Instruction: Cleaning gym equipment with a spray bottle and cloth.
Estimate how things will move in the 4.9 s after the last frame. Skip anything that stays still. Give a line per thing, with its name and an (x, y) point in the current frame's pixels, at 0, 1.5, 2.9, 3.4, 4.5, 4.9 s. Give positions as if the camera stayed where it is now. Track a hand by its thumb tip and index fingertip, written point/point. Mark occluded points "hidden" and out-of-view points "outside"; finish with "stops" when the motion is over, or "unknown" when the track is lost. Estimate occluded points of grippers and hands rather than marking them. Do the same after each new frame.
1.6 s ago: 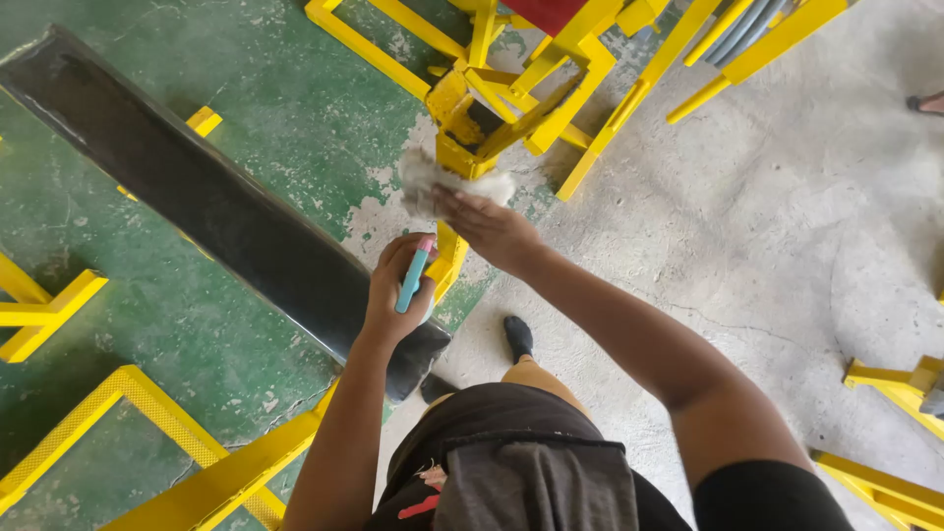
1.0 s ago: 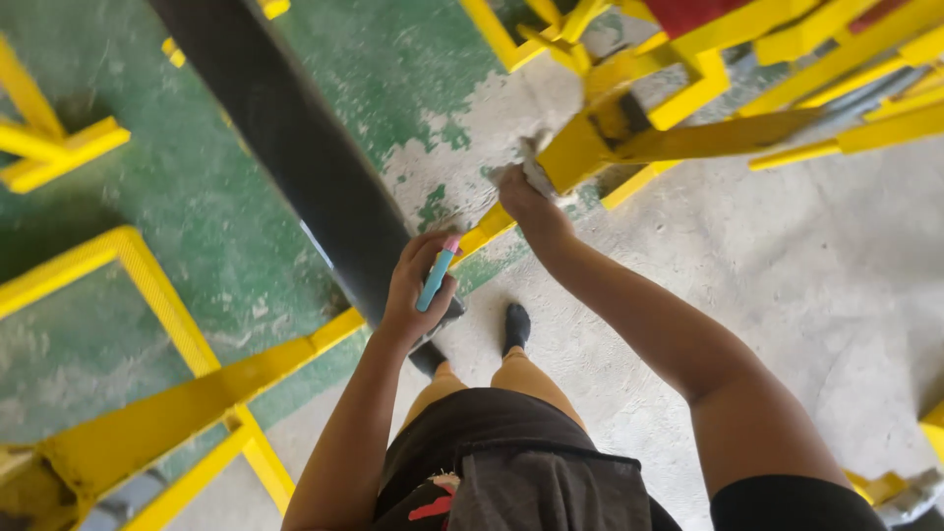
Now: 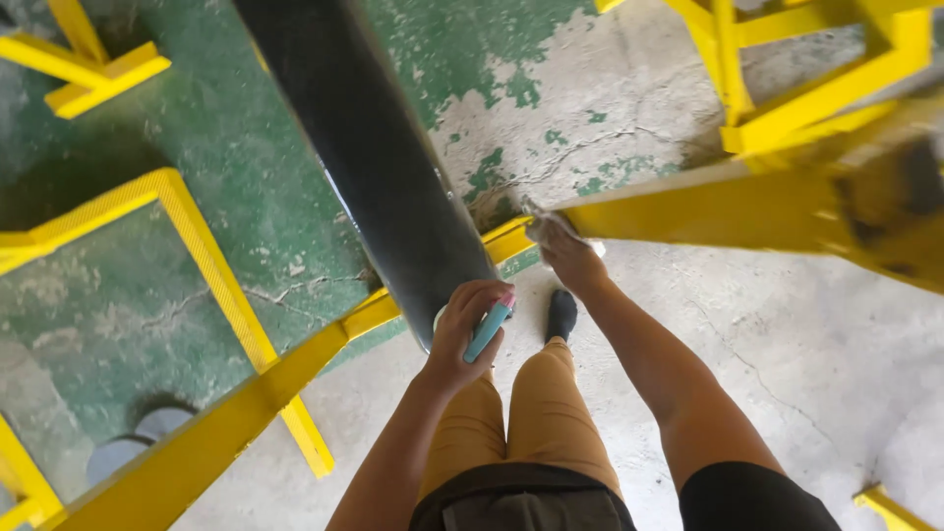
spray bottle with blue and pink trigger head: (478, 330) (504, 326) (346, 259) (340, 256) (376, 229) (396, 273)
grey-white cleaning cloth: (549, 226) (534, 272) (356, 123) (297, 84) (395, 94) (457, 232)
left hand: (495, 325)/(507, 295) (515, 325)/(513, 283) (352, 256)/(326, 236) (347, 253)/(317, 238) (390, 229)/(363, 204) (402, 268)/(388, 240)
right hand: (545, 255)/(538, 235) (549, 255)/(523, 245) (346, 187)/(327, 148) (297, 135)/(288, 122) (384, 85)/(406, 67) (440, 247)/(453, 217)

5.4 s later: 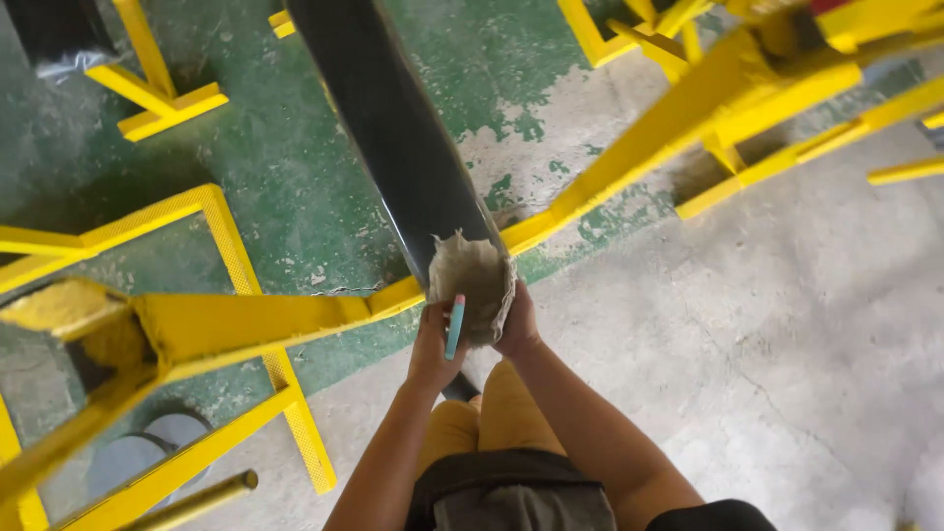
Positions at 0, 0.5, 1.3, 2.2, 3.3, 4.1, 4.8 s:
spray bottle with blue and pink trigger head: (454, 327) (534, 353) (817, 378) outside outside outside outside
grey-white cleaning cloth: (472, 280) (557, 311) (887, 326) outside outside outside outside
left hand: (464, 333)/(452, 299) (541, 367)/(535, 338) (838, 377)/(838, 347) outside outside outside outside
right hand: (510, 270)/(474, 259) (581, 320)/(555, 317) (927, 375)/(861, 327) outside outside outside outside

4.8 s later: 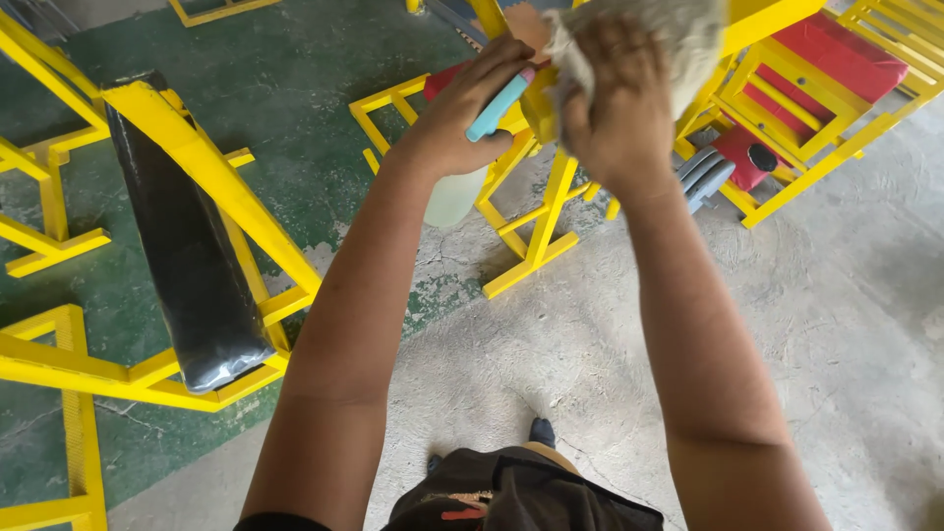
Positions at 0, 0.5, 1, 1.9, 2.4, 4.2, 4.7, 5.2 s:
spray bottle with blue and pink trigger head: (472, 153) (497, 168) (498, 174) (496, 173) (592, 183) (637, 111) (651, 109) (650, 109)
grey-white cleaning cloth: (642, 62) hidden hidden outside outside outside outside outside
yellow L-shaped gym machine lever arm: (649, 66) (649, 66) (649, 66) (646, 71) (616, 36) (659, 29) (708, 19) (710, 18)
left hand: (512, 138)/(531, 60) (516, 145)/(544, 77) (512, 149)/(535, 81) (518, 147)/(538, 81) (609, 134)/(615, 102) (686, 71)/outside (696, 65)/outside (693, 68)/outside

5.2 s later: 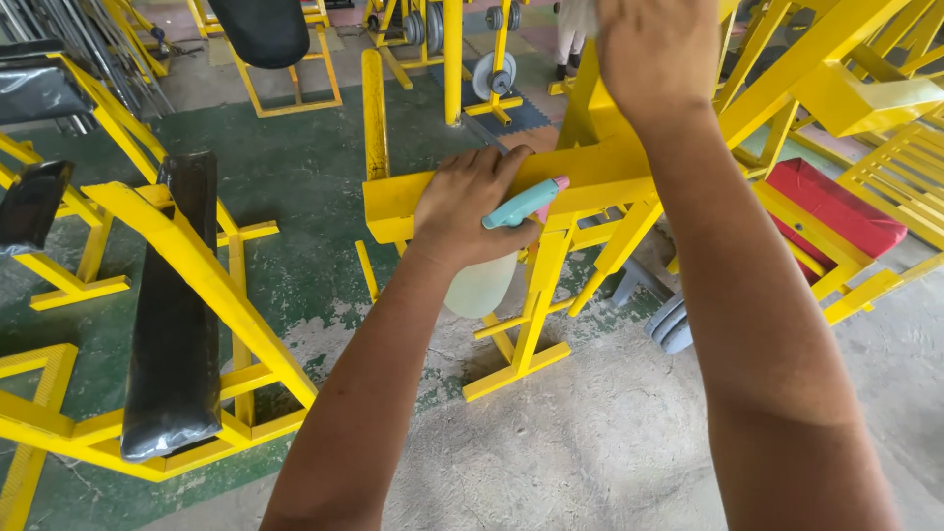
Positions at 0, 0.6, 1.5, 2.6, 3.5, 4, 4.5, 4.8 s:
spray bottle with blue and pink trigger head: (494, 251) (489, 248) (499, 253) (502, 239) (538, 261) (527, 337) (539, 324) (530, 335)
grey-white cleaning cloth: (664, 86) (613, 122) (628, 176) (579, 231) (567, 235) (585, 229) (535, 255) (577, 245)
yellow L-shaped gym machine lever arm: (568, 180) (552, 183) (581, 184) (526, 171) (594, 176) (513, 184) (499, 204) (501, 210)
left hand: (531, 222)/(521, 153) (524, 224)/(520, 144) (526, 223)/(523, 148) (518, 234)/(515, 157) (548, 245)/(522, 189) (518, 307)/(500, 266) (531, 294)/(510, 254) (532, 303)/(520, 260)

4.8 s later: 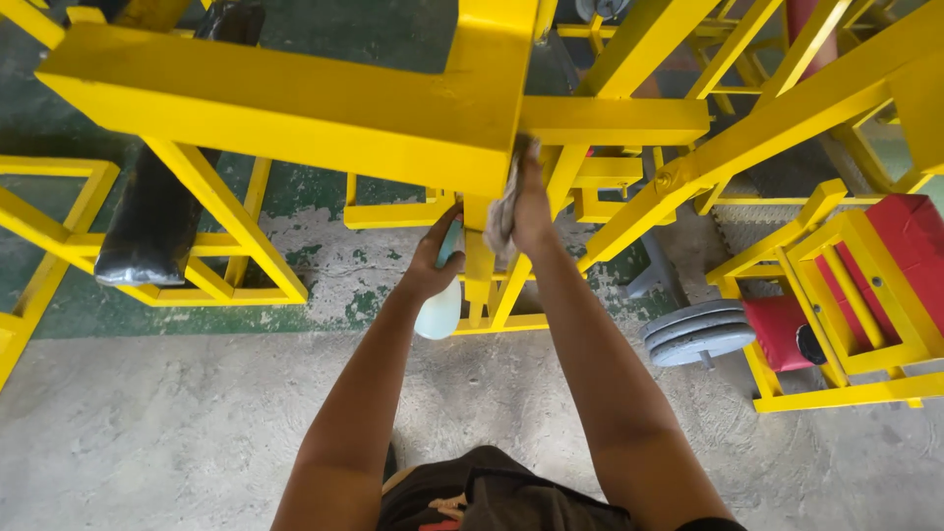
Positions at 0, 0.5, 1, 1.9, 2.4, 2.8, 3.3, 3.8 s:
spray bottle with blue and pink trigger head: (441, 288) (442, 285) (450, 289) (450, 288) (462, 290) (459, 276) (435, 309) (415, 338)
grey-white cleaning cloth: (506, 204) (511, 221) (535, 347) (466, 321) (479, 310) (496, 300) (497, 301) (461, 300)
yellow L-shaped gym machine lever arm: (376, 125) (408, 133) (384, 150) (413, 137) (423, 184) (439, 138) (376, 112) (376, 112)
left hand: (457, 254)/(460, 202) (467, 252)/(478, 207) (473, 262)/(476, 235) (446, 268)/(446, 257) (453, 280)/(450, 250) (459, 258)/(454, 232) (443, 294)/(452, 257) (433, 323)/(452, 297)
right hand: (541, 148)/(505, 155) (531, 201)/(527, 181) (562, 319)/(538, 320) (483, 296)/(458, 291) (489, 310)/(479, 304) (509, 295)/(505, 280) (518, 317)/(514, 294) (496, 304)/(509, 282)

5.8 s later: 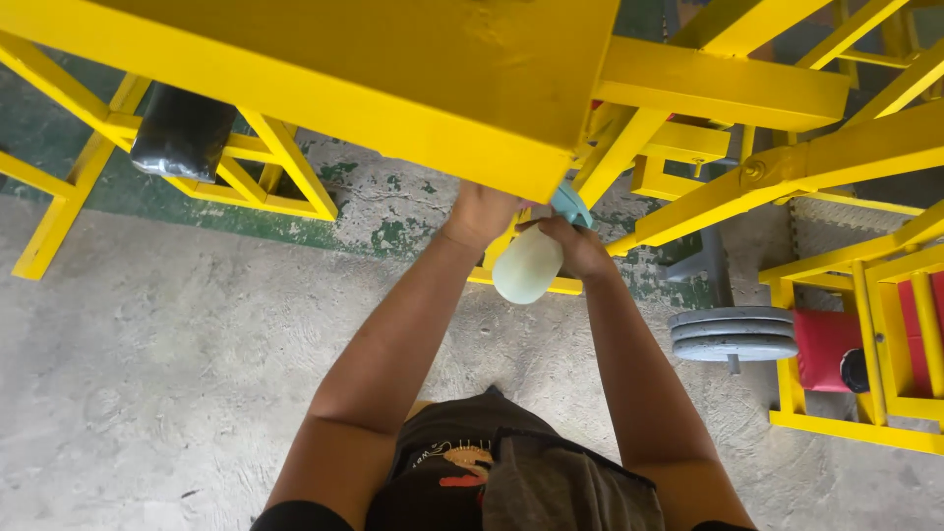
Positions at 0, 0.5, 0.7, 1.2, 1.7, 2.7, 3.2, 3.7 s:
spray bottle with blue and pink trigger head: (537, 251) (550, 271) (558, 276) (562, 303) (630, 325) (723, 224) (755, 273) (723, 266)
grey-white cleaning cloth: hidden (511, 233) (516, 278) (498, 313) (589, 237) (653, 74) (780, 99) (612, 63)
yellow L-shaped gym machine lever arm: (413, 81) (481, 104) (467, 87) (443, 88) (420, 81) (497, 53) stops
left hand: (527, 177)/(523, 165) (509, 227)/(510, 200) (516, 260)/(519, 239) (505, 281)/(511, 271) (572, 213)/(587, 207) (706, 97)/(685, 44) (797, 142)/(842, 109) (658, 113)/(662, 63)
right hand: (544, 225)/(532, 198) (566, 242)/(552, 230) (574, 244)/(564, 220) (587, 284)/(606, 229) (648, 292)/(641, 264) (728, 182)/(715, 168) (765, 238)/(753, 222) (733, 233)/(727, 206)

